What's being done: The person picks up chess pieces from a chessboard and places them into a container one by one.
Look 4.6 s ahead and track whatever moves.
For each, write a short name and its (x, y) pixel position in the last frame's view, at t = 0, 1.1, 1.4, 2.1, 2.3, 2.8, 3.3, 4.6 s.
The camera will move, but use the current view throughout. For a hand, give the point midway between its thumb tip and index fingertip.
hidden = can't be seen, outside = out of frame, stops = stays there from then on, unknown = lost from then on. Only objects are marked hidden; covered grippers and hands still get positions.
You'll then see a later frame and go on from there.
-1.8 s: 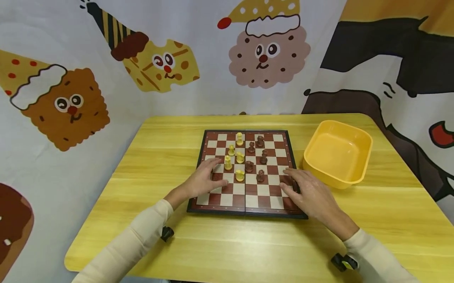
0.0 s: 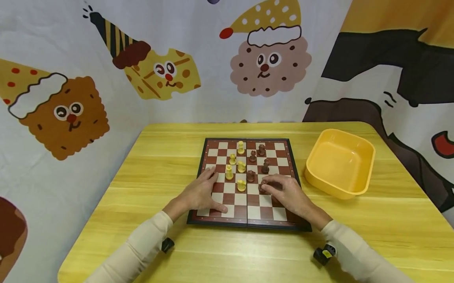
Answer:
dark brown chess pawn: (262, 187) (272, 177) (281, 172) (297, 166) (301, 163) (310, 163) (319, 159) (315, 169)
right hand: (263, 184) (274, 173) (284, 169) (302, 161) (305, 160) (315, 158) (323, 156) (331, 156)

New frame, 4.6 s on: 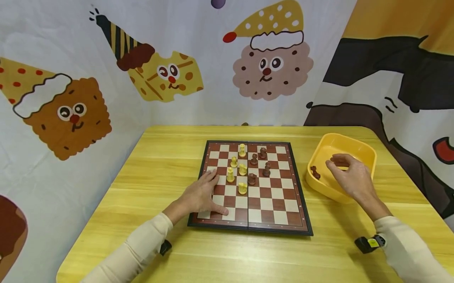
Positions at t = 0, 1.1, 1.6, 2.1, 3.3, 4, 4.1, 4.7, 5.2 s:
right hand: (333, 159) (299, 159) (277, 161) (268, 164) (267, 165) (270, 161) (270, 161) (270, 163) (274, 161)

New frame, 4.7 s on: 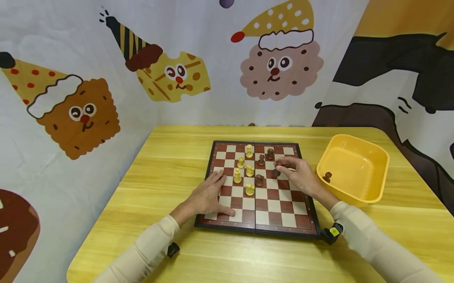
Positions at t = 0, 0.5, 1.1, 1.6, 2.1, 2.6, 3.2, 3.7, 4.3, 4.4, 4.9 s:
dark brown chess bishop: (277, 171) (280, 169) (283, 169) (286, 168) (290, 167) (293, 168) (297, 167) (301, 166) (306, 163) (308, 162) (315, 159)
right hand: (278, 164) (281, 163) (284, 164) (288, 163) (292, 160) (295, 159) (298, 159) (303, 158) (307, 156) (310, 155) (317, 151)

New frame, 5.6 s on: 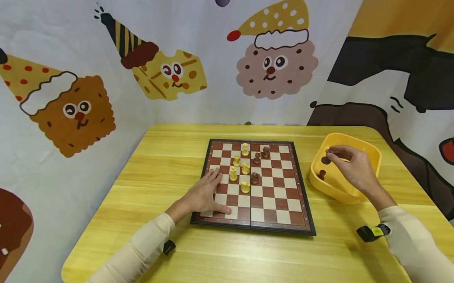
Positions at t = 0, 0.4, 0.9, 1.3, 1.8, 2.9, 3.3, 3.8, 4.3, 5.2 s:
dark brown chess bishop: (326, 159) (332, 163) (338, 167) (339, 168) (327, 177) stops
right hand: (331, 152) (337, 157) (343, 160) (343, 162) (346, 158) (320, 157) (313, 157) (304, 161) (294, 164) (277, 170)

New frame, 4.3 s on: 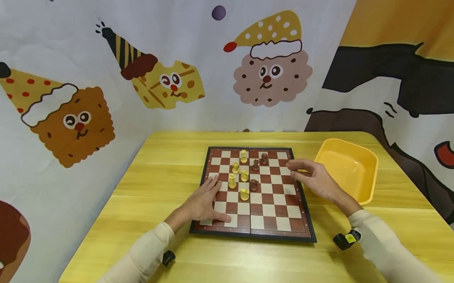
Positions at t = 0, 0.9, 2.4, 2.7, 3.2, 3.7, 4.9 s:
dark brown chess knight: (254, 186) (254, 186) (254, 184) (254, 184) (256, 176) (259, 177) (270, 176)
right hand: (292, 169) (275, 176) (252, 180) (252, 180) (256, 172) (259, 172) (271, 172)

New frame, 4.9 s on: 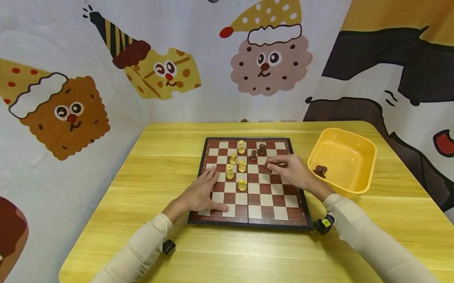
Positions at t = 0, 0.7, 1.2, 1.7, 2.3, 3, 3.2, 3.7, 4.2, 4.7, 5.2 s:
dark brown chess knight: (267, 167) (271, 170) (274, 170) (276, 170) (282, 169) (289, 169) (290, 168) (294, 169) (298, 165) (306, 163) (315, 161)
right hand: (268, 164) (272, 165) (274, 165) (277, 165) (283, 164) (289, 165) (291, 164) (295, 163) (301, 159) (308, 158) (318, 157)

